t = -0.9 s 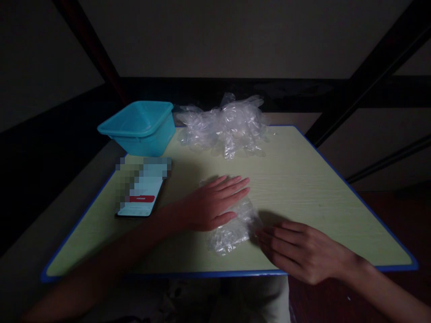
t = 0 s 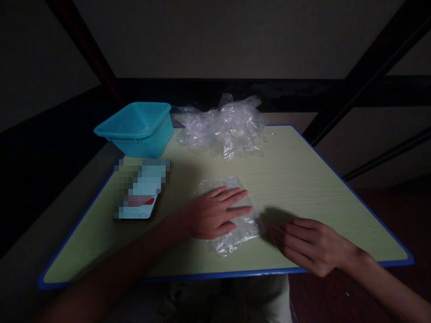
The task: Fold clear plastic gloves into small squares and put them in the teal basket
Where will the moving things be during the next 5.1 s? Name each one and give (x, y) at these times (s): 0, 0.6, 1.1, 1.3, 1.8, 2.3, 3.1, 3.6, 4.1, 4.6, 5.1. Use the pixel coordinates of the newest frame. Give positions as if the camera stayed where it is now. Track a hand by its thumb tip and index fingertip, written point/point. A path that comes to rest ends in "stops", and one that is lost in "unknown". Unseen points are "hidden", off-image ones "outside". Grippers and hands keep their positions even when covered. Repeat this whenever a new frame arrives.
clear plastic glove: (234, 223) (234, 223) (233, 222) (227, 217) (231, 208) (235, 198) (234, 194) (234, 194) (233, 187) (233, 179) (231, 178)
left hand: (235, 229)/(251, 211) (235, 229)/(249, 211) (231, 221)/(245, 201) (215, 197)/(226, 182) (212, 193)/(222, 184) (215, 194)/(226, 184) (216, 202)/(226, 202) (205, 208)/(225, 191) (217, 199)/(221, 199) (214, 189)/(214, 195) (212, 186)/(211, 173)
right hand: (284, 244)/(278, 246) (268, 228)/(253, 220) (270, 230)/(255, 224) (263, 222)/(246, 216) (257, 208)/(240, 205) (261, 205)/(243, 195) (259, 207)/(242, 199) (259, 204)/(243, 199) (259, 199)/(243, 195) (246, 174)/(258, 187) (246, 173)/(246, 165)

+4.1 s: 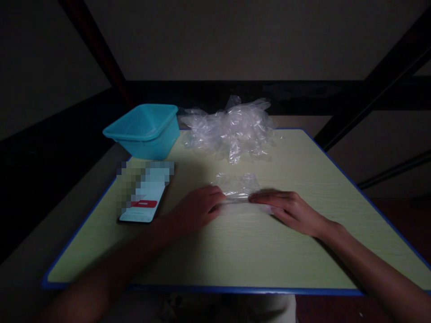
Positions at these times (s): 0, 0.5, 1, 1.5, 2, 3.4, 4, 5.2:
clear plastic glove: (238, 194) (238, 185) (236, 183) (235, 184) (235, 185) (243, 184) (240, 184) (239, 181)
left hand: (221, 205)/(225, 205) (218, 194)/(218, 201) (216, 191)/(215, 178) (216, 190)/(215, 175) (215, 188)/(213, 170) (244, 195)/(241, 176) (238, 196)/(237, 177) (242, 204)/(249, 192)
right hand: (265, 208)/(248, 203) (252, 181)/(265, 194) (252, 179)/(252, 170) (255, 178)/(252, 166) (256, 180)/(251, 178) (248, 193)/(242, 175) (246, 194)/(241, 175) (252, 201)/(249, 200)

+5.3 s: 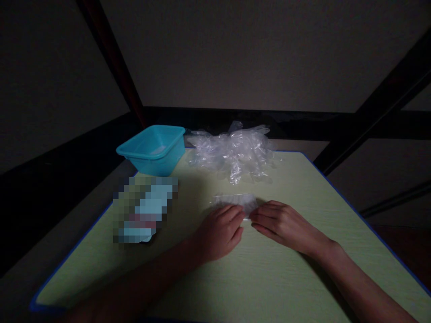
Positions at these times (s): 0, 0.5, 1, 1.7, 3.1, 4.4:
clear plastic glove: (240, 203) (239, 202) (242, 206) (259, 243) (253, 239) (242, 213)
left hand: (242, 226)/(248, 219) (241, 226)/(246, 222) (238, 223)/(246, 213) (259, 244)/(266, 244) (247, 232)/(247, 241) (233, 210)/(233, 213)
right hand: (252, 224)/(249, 224) (255, 219)/(248, 218) (257, 214)/(251, 213) (264, 201)/(260, 205) (249, 204)/(244, 204) (244, 215)/(249, 213)

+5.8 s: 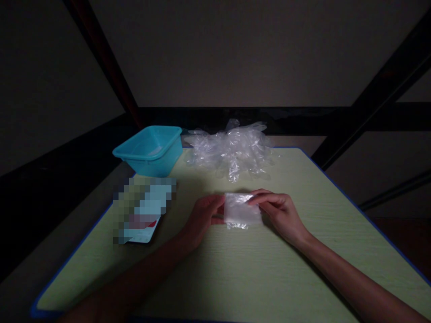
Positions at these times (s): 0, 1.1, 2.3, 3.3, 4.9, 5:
clear plastic glove: (241, 210) (247, 220) (248, 197) (250, 195) (286, 182) (274, 187)
teal plastic basket: (151, 150) (151, 150) (151, 150) (151, 150) (270, 189) (271, 193)
left hand: (229, 197)/(229, 204) (233, 201)/(232, 212) (231, 200)/(229, 203) (154, 162)/(159, 155) (230, 210)/(235, 213) (230, 212)/(236, 215)
right hand: (255, 202)/(248, 206) (246, 204)/(246, 211) (251, 197)/(248, 196) (254, 197)/(254, 195) (289, 181)/(294, 178) (272, 184)/(277, 180)

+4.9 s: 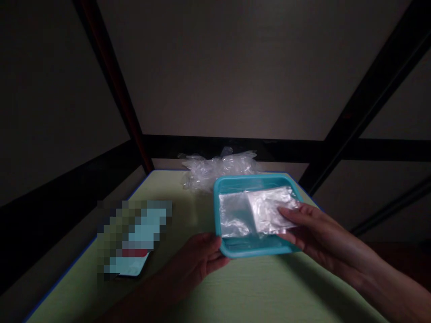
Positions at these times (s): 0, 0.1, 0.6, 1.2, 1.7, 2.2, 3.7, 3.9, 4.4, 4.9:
clear plastic glove: (273, 210) (264, 214) (245, 217) (238, 219) (239, 216) (246, 211) (229, 230) (233, 235) (241, 229) (244, 242)
teal plastic basket: (259, 216) (261, 220) (266, 225) (261, 222) (256, 221) (254, 219) (255, 234) stops
left hand: (224, 238)/(229, 240) (225, 240)/(230, 242) (227, 246)/(233, 248) (225, 241)/(232, 247) (223, 239)/(235, 245) (217, 240)/(232, 248) (223, 234)/(217, 240) (222, 235)/(215, 239) (219, 235)/(218, 240) (223, 240)/(225, 248)
right hand: (275, 209)/(279, 207) (262, 211)/(266, 207) (237, 215)/(245, 208) (235, 212)/(238, 205) (242, 209)/(241, 206) (255, 209)/(251, 192) (239, 241)/(225, 230) (238, 243)/(221, 232) (248, 222)/(238, 223) (242, 236)/(238, 237)

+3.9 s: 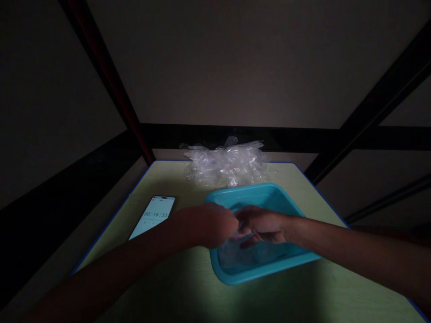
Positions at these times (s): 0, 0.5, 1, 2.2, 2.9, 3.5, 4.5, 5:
clear plastic glove: (239, 233) (247, 228) (249, 238) (246, 234) (227, 223) (154, 163) (168, 169) (168, 169)
teal plastic basket: (261, 234) (261, 234) (261, 234) (261, 234) (242, 219) (148, 161) (160, 168) (160, 168)
clear plastic glove: hidden hidden hidden hidden hidden hidden (229, 172) (222, 191)
left hand: (227, 234)/(221, 241) (224, 233)/(224, 240) (228, 236)/(230, 245) (205, 210)/(199, 215) (184, 223)/(186, 226) (143, 167)/(136, 180) (170, 180)/(165, 184) (210, 194)/(216, 196)
right hand: (243, 239)/(226, 229) (253, 219)/(243, 220) (247, 231)/(243, 233) (285, 196)/(285, 199) (289, 196)/(293, 209) (248, 216)/(254, 223) (242, 180)/(242, 166) (246, 229)/(228, 202)

